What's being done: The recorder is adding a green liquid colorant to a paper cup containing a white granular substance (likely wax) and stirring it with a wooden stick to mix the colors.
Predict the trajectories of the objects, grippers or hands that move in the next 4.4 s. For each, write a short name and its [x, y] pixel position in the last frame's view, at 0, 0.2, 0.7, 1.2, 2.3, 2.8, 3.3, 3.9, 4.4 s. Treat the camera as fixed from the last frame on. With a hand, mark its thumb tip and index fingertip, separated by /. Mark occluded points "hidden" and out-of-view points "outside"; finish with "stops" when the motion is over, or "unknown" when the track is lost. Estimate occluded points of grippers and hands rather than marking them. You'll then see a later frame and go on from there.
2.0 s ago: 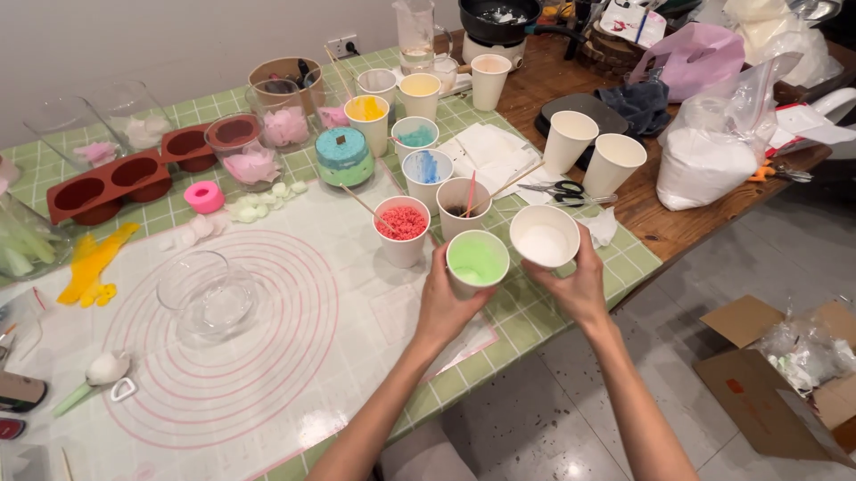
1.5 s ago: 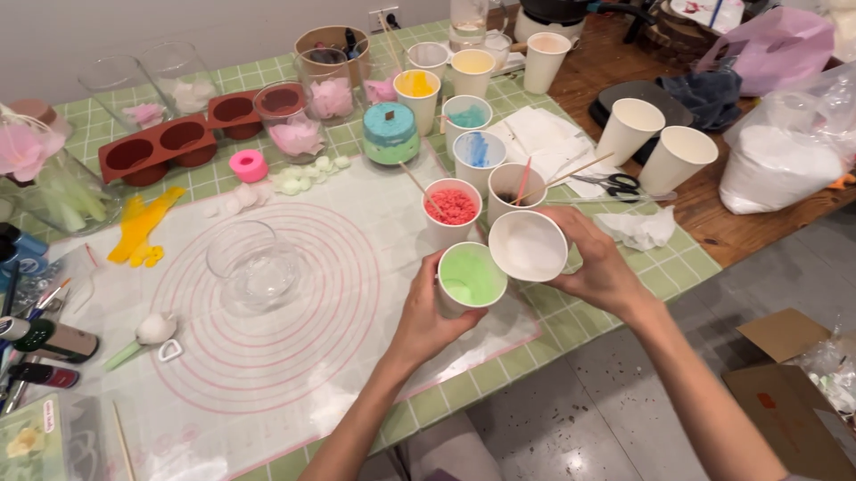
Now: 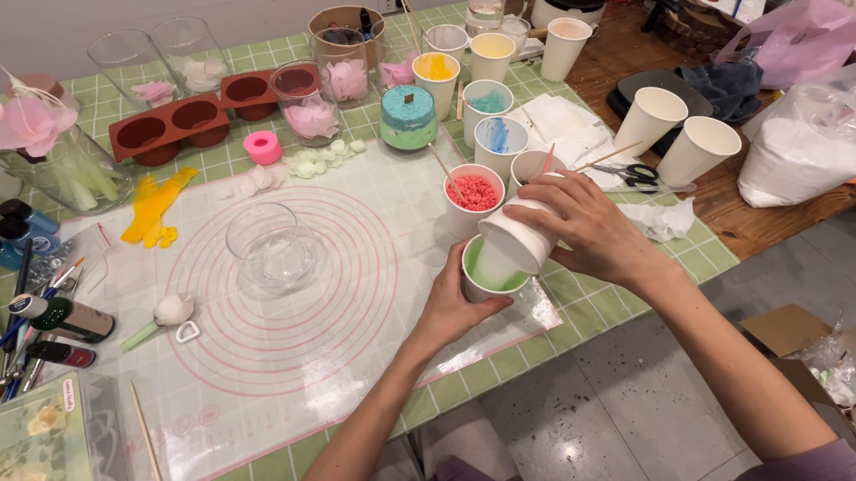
paper cup with light green inside: [492, 274] [492, 275] [489, 275] [488, 276] [488, 304] [464, 319] [455, 327] [455, 327] [442, 310]
plain white paper cup: [520, 235] [520, 234] [519, 233] [519, 232] [588, 245] [582, 253] stops
left hand: [512, 302]/[479, 240] [511, 302]/[478, 240] [510, 302]/[478, 240] [509, 302]/[477, 237] [503, 321]/[470, 267] [477, 333]/[440, 278] [519, 375]/[548, 359] [403, 399]/[450, 375] outside
right hand: [544, 247]/[510, 210] [543, 245]/[504, 213] [540, 241]/[495, 223] [542, 241]/[489, 232] [562, 266]/[606, 228] [597, 317]/[590, 308] [592, 368]/[571, 340] [534, 407]/[520, 369] [439, 330]/[452, 274]

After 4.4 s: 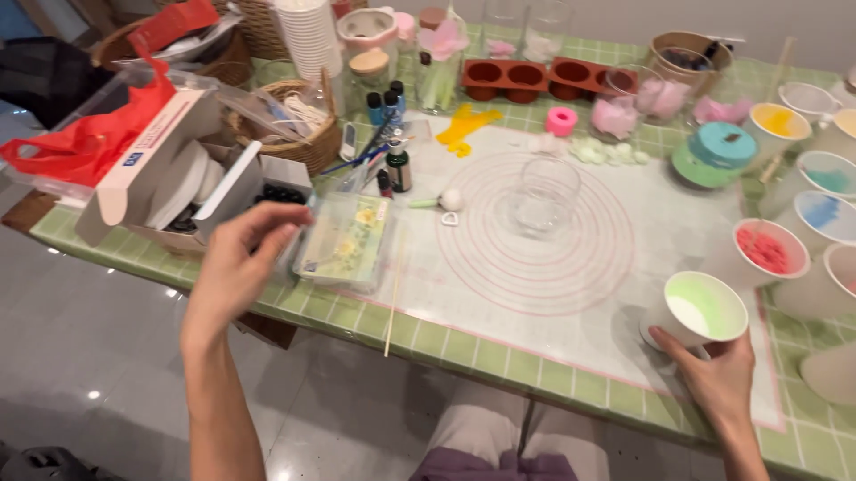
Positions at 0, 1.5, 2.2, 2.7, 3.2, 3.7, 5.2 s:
paper cup with light green inside: [695, 314] [561, 269] stops
small green dye squeeze bottle: hidden hidden hidden hidden hidden [320, 177] [663, 285]
black dye bottle cap: hidden hidden hidden hidden hidden [297, 148] [694, 286]
left hand: [293, 228]/[307, 214] [244, 203]/[256, 193] [250, 206]/[268, 185] [281, 196]/[272, 186] [289, 188]/[280, 184] [282, 154]/[302, 140] [662, 257]/[666, 293]
right hand: [655, 335]/[696, 300] [584, 279]/[599, 227] [313, 228]/[286, 216] [327, 227]/[282, 215] [326, 230]/[278, 215] [346, 220]/[318, 192] [712, 281]/[717, 256]

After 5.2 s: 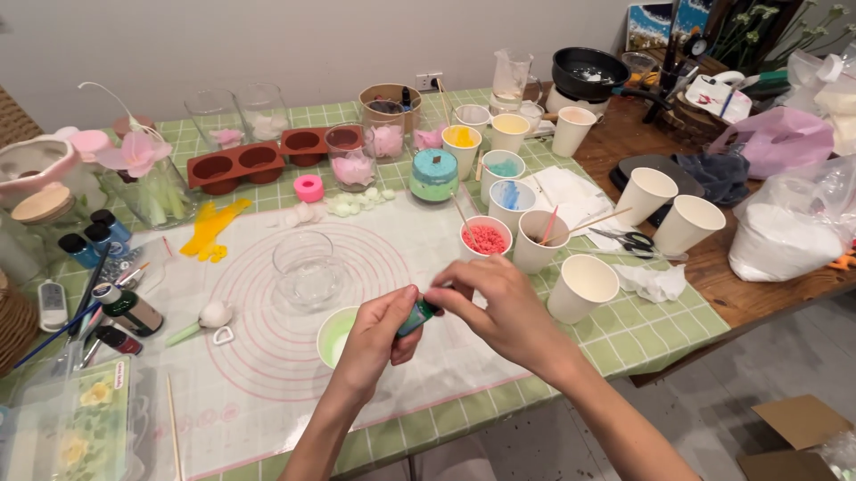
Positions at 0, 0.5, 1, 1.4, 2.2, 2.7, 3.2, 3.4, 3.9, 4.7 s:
small green dye squeeze bottle: [415, 317] [311, 273] [329, 292] [329, 290] [333, 289] [332, 289] [334, 290] [340, 292] [339, 291] [330, 296]
black dye bottle cap: [435, 306] [415, 260] [398, 301] [395, 303] [402, 298] [401, 300] [402, 299] [401, 299] [402, 299] [397, 294]
left hand: [408, 291]/[427, 317] [320, 268]/[322, 263] [344, 292]/[339, 295] [347, 294]/[338, 295] [351, 292]/[335, 294] [351, 291]/[335, 295] [352, 290]/[339, 296] [358, 297]/[346, 298] [358, 294]/[341, 296] [349, 300]/[334, 304]
right hand: [437, 300]/[432, 279] [423, 267]/[411, 253] [403, 296]/[394, 298] [401, 300]/[391, 303] [412, 284]/[397, 299] [412, 285]/[396, 300] [412, 285]/[398, 300] [412, 284]/[396, 299] [412, 285]/[397, 300] [407, 284]/[391, 292]

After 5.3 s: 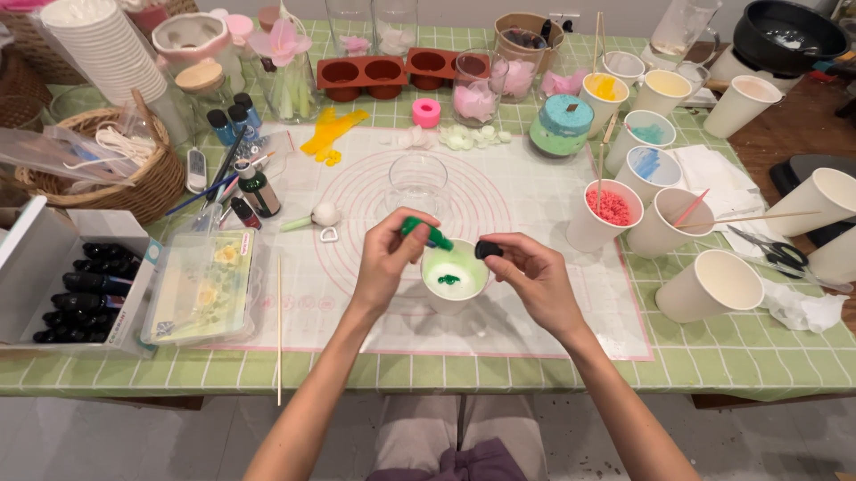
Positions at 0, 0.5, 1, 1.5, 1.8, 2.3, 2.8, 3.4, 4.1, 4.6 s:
small green dye squeeze bottle: [423, 232] [419, 240] [406, 238] [396, 239] [324, 225] [117, 244] [133, 245] [136, 255] stops
black dye bottle cap: [488, 250] [455, 242] [440, 233] [430, 232] [350, 203] [108, 225] [111, 234] [111, 245] stops
dark green glass bottle with pale label: [258, 192] [258, 192] [258, 192] [258, 192] [258, 192] [258, 192] [258, 192] [258, 192] [257, 195] [456, 187]
small silver bottle cap: [243, 167] [243, 167] [243, 167] [243, 167] [243, 167] [243, 167] [243, 167] hidden hidden [459, 119]
left hand: [427, 228]/[434, 228] [420, 240]/[428, 230] [405, 243]/[411, 228] [396, 246]/[398, 230] [334, 238]/[310, 221] [118, 252]/[88, 230] [133, 255]/[92, 227] [266, 205]/[238, 189] [263, 205]/[243, 195] [469, 164]/[452, 137]
right hand: [490, 262]/[483, 241] [454, 258]/[450, 230] [473, 222]/[444, 211] [423, 248]/[417, 225] [415, 243]/[408, 198] [512, 233]/[502, 214] [517, 234]/[505, 217] [524, 238]/[509, 225] [517, 244]/[502, 234] [474, 150]/[489, 98]

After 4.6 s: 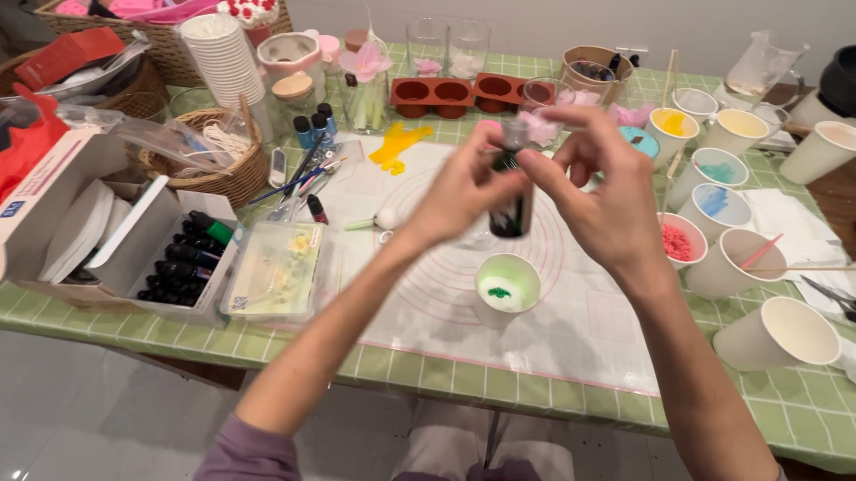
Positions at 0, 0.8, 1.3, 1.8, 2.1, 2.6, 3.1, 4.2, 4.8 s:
dark green glass bottle with pale label: [510, 194] [565, 243] [551, 241] [499, 235] [482, 226] [494, 201] [498, 195] [504, 208] [505, 209]
small silver bottle cap: [515, 134] [590, 210] [588, 207] [630, 197] [561, 244] [540, 234] stops
left hand: [525, 173]/[510, 148] [571, 262]/[553, 237] [556, 277]/[550, 259] [499, 253]/[496, 232] [478, 255]/[474, 230] [487, 238]/[488, 199] [501, 235]/[501, 196] [512, 251]/[511, 207] [512, 251]/[510, 207]
right hand: [535, 159]/[553, 113] [587, 208]/[580, 208] [573, 214]/[575, 184] [625, 213]/[621, 184] [562, 251]/[555, 239] [541, 243]/[536, 234] stops

